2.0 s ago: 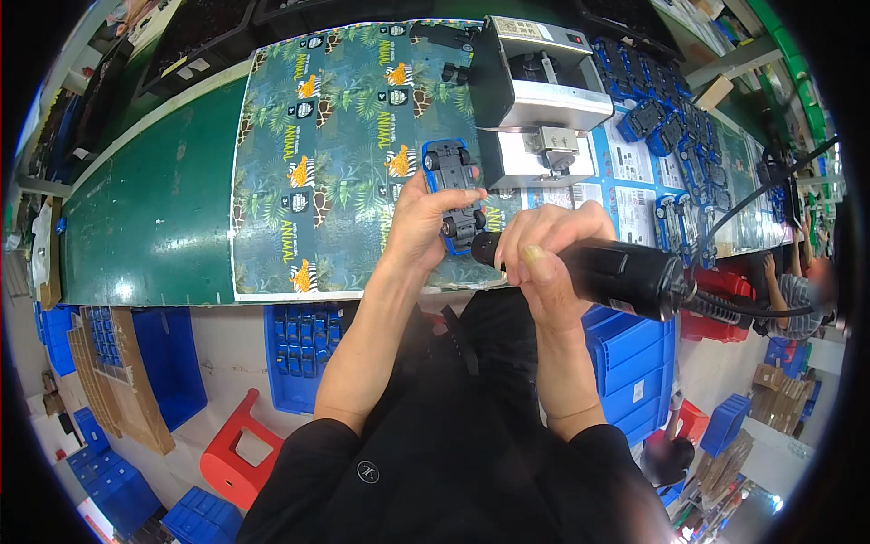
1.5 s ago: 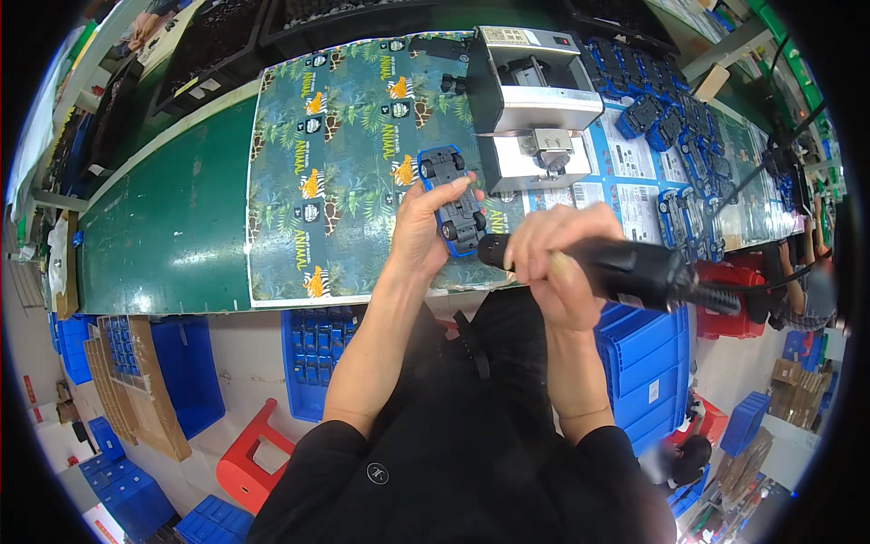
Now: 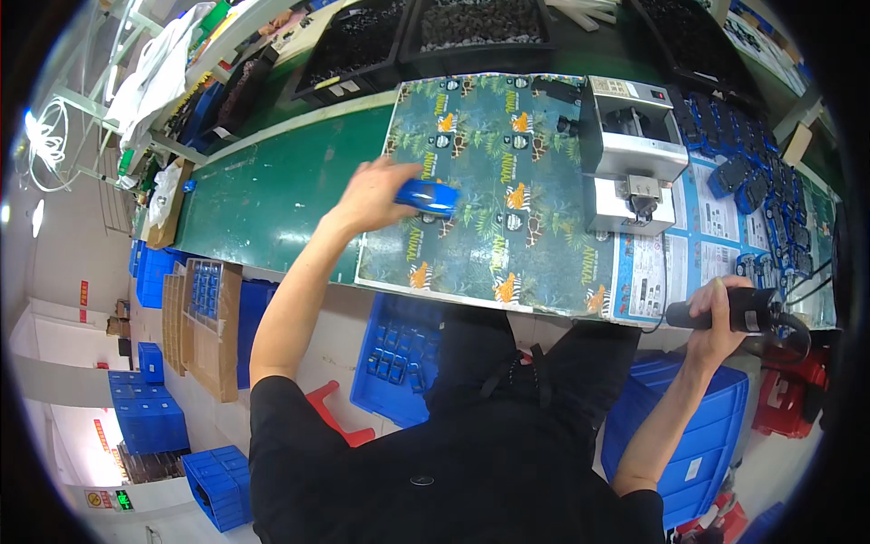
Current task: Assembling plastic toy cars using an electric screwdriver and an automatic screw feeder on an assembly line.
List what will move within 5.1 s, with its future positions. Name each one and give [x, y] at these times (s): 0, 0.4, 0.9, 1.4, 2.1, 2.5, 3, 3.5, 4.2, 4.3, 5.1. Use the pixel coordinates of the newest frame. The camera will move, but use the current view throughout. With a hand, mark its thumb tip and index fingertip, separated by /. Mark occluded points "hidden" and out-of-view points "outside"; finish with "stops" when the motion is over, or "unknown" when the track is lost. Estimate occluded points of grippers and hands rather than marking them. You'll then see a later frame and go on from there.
black electric screwdriver: [731, 310] [728, 308] [735, 318] [760, 412] [786, 403] [772, 245] [725, 203] [715, 229] [657, 233] [657, 234] [760, 225]
blue toy car: [426, 197] [388, 197] [332, 188] [309, 190] stops
blue toy car: [745, 285] [745, 285] [745, 285] [745, 285] [589, 263] [551, 255] [558, 254] [563, 255] [564, 257] [563, 257] [556, 243]
left hand: [409, 214]/[418, 171] [361, 214]/[370, 173] [335, 205]/[335, 165] [732, 285]/[722, 246] [574, 213]/[603, 228] [549, 220]/[560, 228] [566, 231]/[570, 231] [573, 234]/[574, 221] [583, 251]/[576, 226] [582, 252]/[575, 226] [555, 238]/[557, 210]
right hand: [717, 286]/[722, 283] [719, 283]/[723, 280] [726, 294]/[734, 290] [733, 394]/[744, 387] [783, 383]/[782, 374] [748, 197]/[759, 197] [685, 165]/[697, 170] [717, 200]/[714, 196] [601, 203]/[620, 208] [601, 204]/[620, 209] [737, 185]/[739, 185]

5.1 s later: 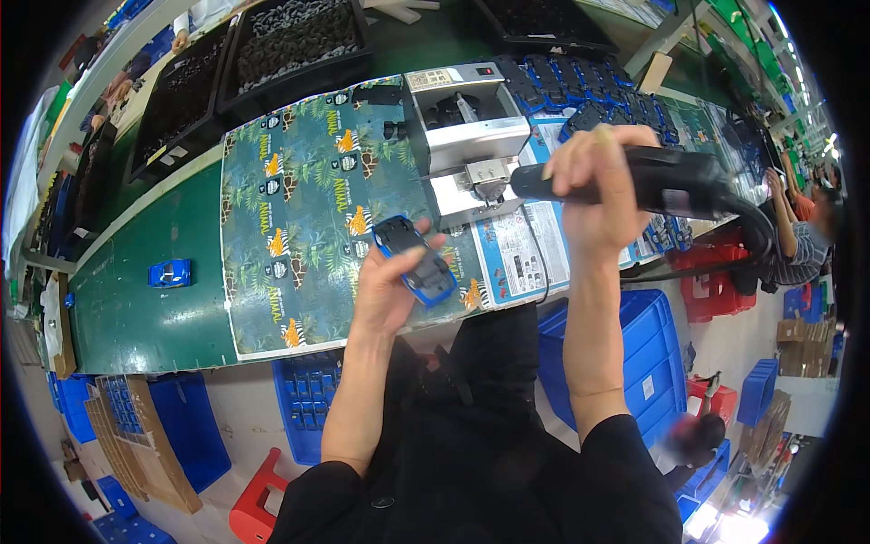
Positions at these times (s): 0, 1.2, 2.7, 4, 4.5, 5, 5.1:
black electric screwdriver: [639, 180] [538, 273] [584, 265] [701, 322] [623, 190] [559, 156] [590, 191]
blue toy car: [413, 258] [412, 264] [144, 241] hidden hidden hidden hidden
blue toy car: hidden hidden hidden [595, 225] [415, 268] stops
left hand: [412, 251]/[408, 219] [427, 251]/[413, 224] [241, 289]/[204, 247] [572, 204]/[574, 193] [410, 239]/[415, 235] [425, 243]/[422, 232] [428, 241]/[425, 230]
right hand: [601, 145]/[604, 144] [468, 278]/[490, 266] [581, 250]/[571, 244] [664, 318]/[675, 307] [573, 153]/[590, 149] [508, 144]/[529, 147] [557, 164]/[558, 164]

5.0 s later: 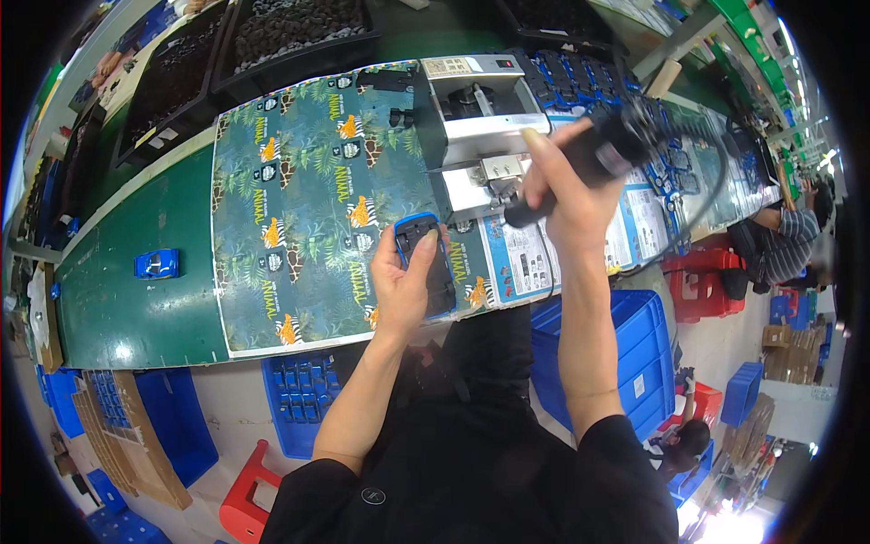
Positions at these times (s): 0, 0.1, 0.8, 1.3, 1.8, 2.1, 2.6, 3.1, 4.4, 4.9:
black electric screwdriver: [587, 159] [617, 198] [562, 232] [556, 242] [621, 247] [633, 188] [609, 232] [552, 286] [557, 301] [551, 294]
blue toy car: [156, 264] [156, 264] [156, 264] [156, 264] [156, 264] [156, 264] [156, 264] [156, 264] [156, 264] [197, 245]
blue toy car: [426, 265] [426, 263] [422, 263] [421, 259] [429, 259] [410, 243] [412, 241] [412, 243] [211, 203] [70, 241]
left hand: [432, 238]/[428, 225] [435, 236]/[431, 224] [444, 235]/[437, 220] [449, 245]/[433, 222] [452, 260]/[412, 210] [427, 244]/[387, 194] [432, 242]/[408, 200] [432, 242]/[411, 205] [228, 246]/[203, 185] [206, 269]/[174, 236]
right hand: [536, 142]/[556, 147] [586, 168]/[586, 167] [524, 203]/[529, 200] [501, 218]/[517, 216] [633, 230]/[622, 220] [591, 146]/[608, 148] [600, 206]/[589, 206] [472, 279]/[498, 271] [565, 300]/[553, 281] [557, 282]/[544, 272]

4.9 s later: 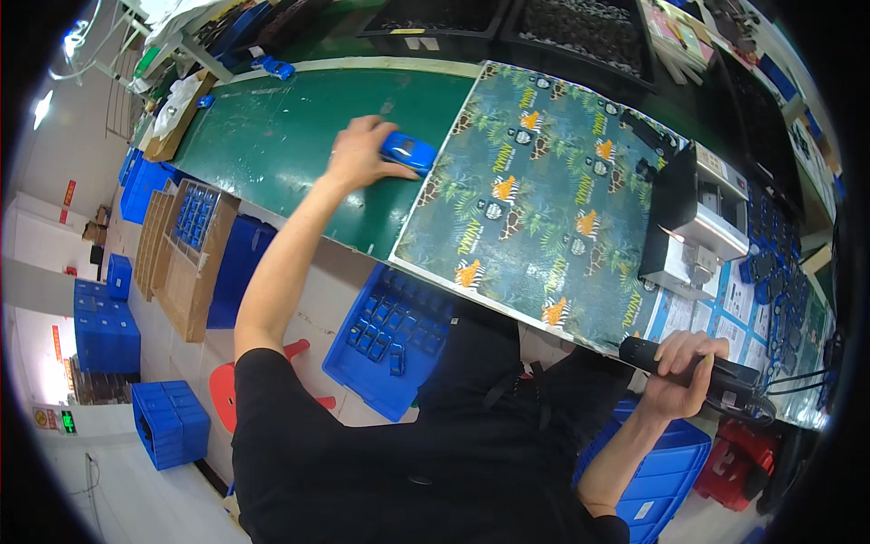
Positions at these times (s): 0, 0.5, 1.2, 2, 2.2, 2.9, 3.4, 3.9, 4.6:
black electric screwdriver: [697, 370] [688, 363] [717, 393] [673, 371] [654, 354] [673, 359] [678, 362] stops
blue toy car: [406, 151] [536, 152] [561, 106] [324, 192] [340, 241] [367, 252] [380, 252] [380, 253] [390, 260]
left hand: [409, 176]/[394, 130] [528, 171]/[533, 130] [549, 114]/[560, 83] [314, 195]/[329, 180] [312, 240]/[346, 221] [366, 274]/[372, 231] [372, 270]/[380, 229] [376, 278]/[383, 230] [368, 266]/[392, 234]
right hand: [707, 362]/[701, 352] [701, 345]/[696, 338] [711, 380]/[712, 374] [707, 353]/[697, 350] [703, 327]/[685, 331] [709, 338]/[697, 342] stops

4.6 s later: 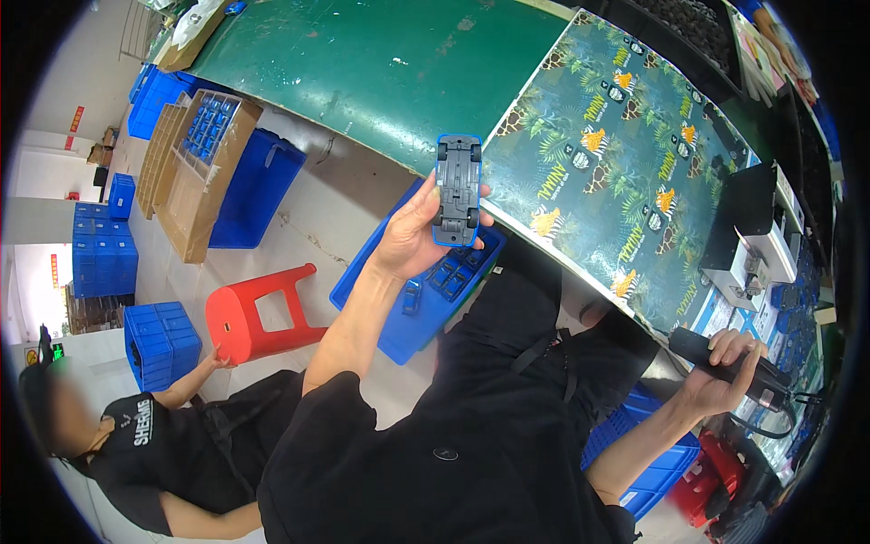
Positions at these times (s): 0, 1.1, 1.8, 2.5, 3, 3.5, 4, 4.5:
black electric screwdriver: [734, 364] [739, 349] [758, 335] stops
blue toy car: [457, 190] [499, 228] [583, 336] [608, 331] [612, 330] [615, 332] [622, 330] [627, 330]
left hand: [434, 193]/[462, 161] [471, 222]/[507, 194] [551, 309]/[548, 309] [540, 320]/[558, 308] [553, 323]/[562, 307] [556, 329]/[563, 311] [559, 344]/[575, 307] [553, 353]/[582, 300]
right hand: [754, 352]/[747, 351] [751, 335]/[762, 309] [576, 338]/[584, 319] [579, 338]/[594, 321] [577, 340]/[595, 321] [585, 339]/[598, 322] [587, 337]/[599, 320] [596, 335]/[607, 320]

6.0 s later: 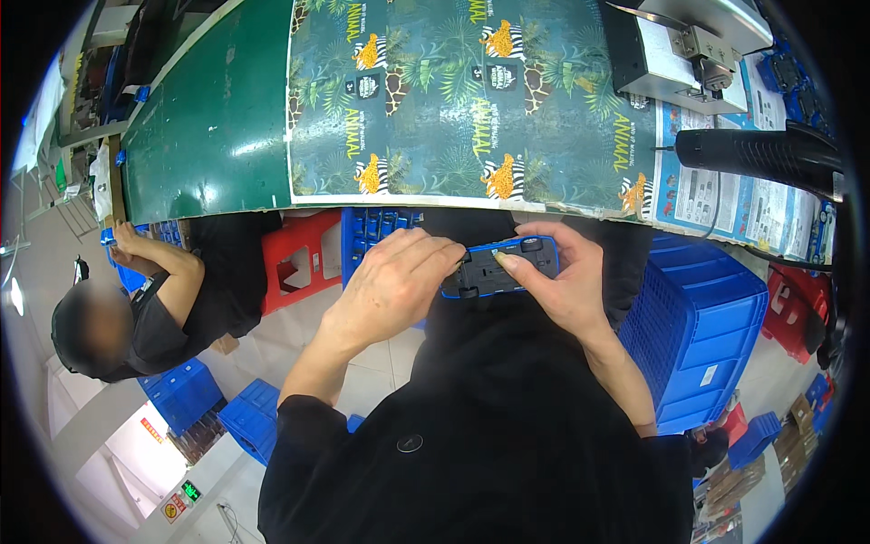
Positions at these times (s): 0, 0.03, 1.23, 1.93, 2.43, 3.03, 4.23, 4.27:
black electric screwdriver: [757, 154] [757, 154] [757, 154] [757, 154] [757, 154] [795, 319] hidden hidden
blue toy car: [499, 267] [500, 267] [519, 266] [261, 77] [117, 140] stops
blue toy car: hidden hidden hidden hidden hidden hidden [542, 65] [527, 82]
left hand: [446, 271]/[457, 251] [446, 270]/[458, 251] [463, 221]/[494, 197] [259, 121]/[228, 75] [226, 176]/[210, 177] unknown
right hand: [506, 261]/[517, 235] [507, 260]/[518, 235] [527, 274]/[546, 228] [639, 240]/[660, 216] [800, 170]/[822, 156] [804, 304]/[810, 303] unknown

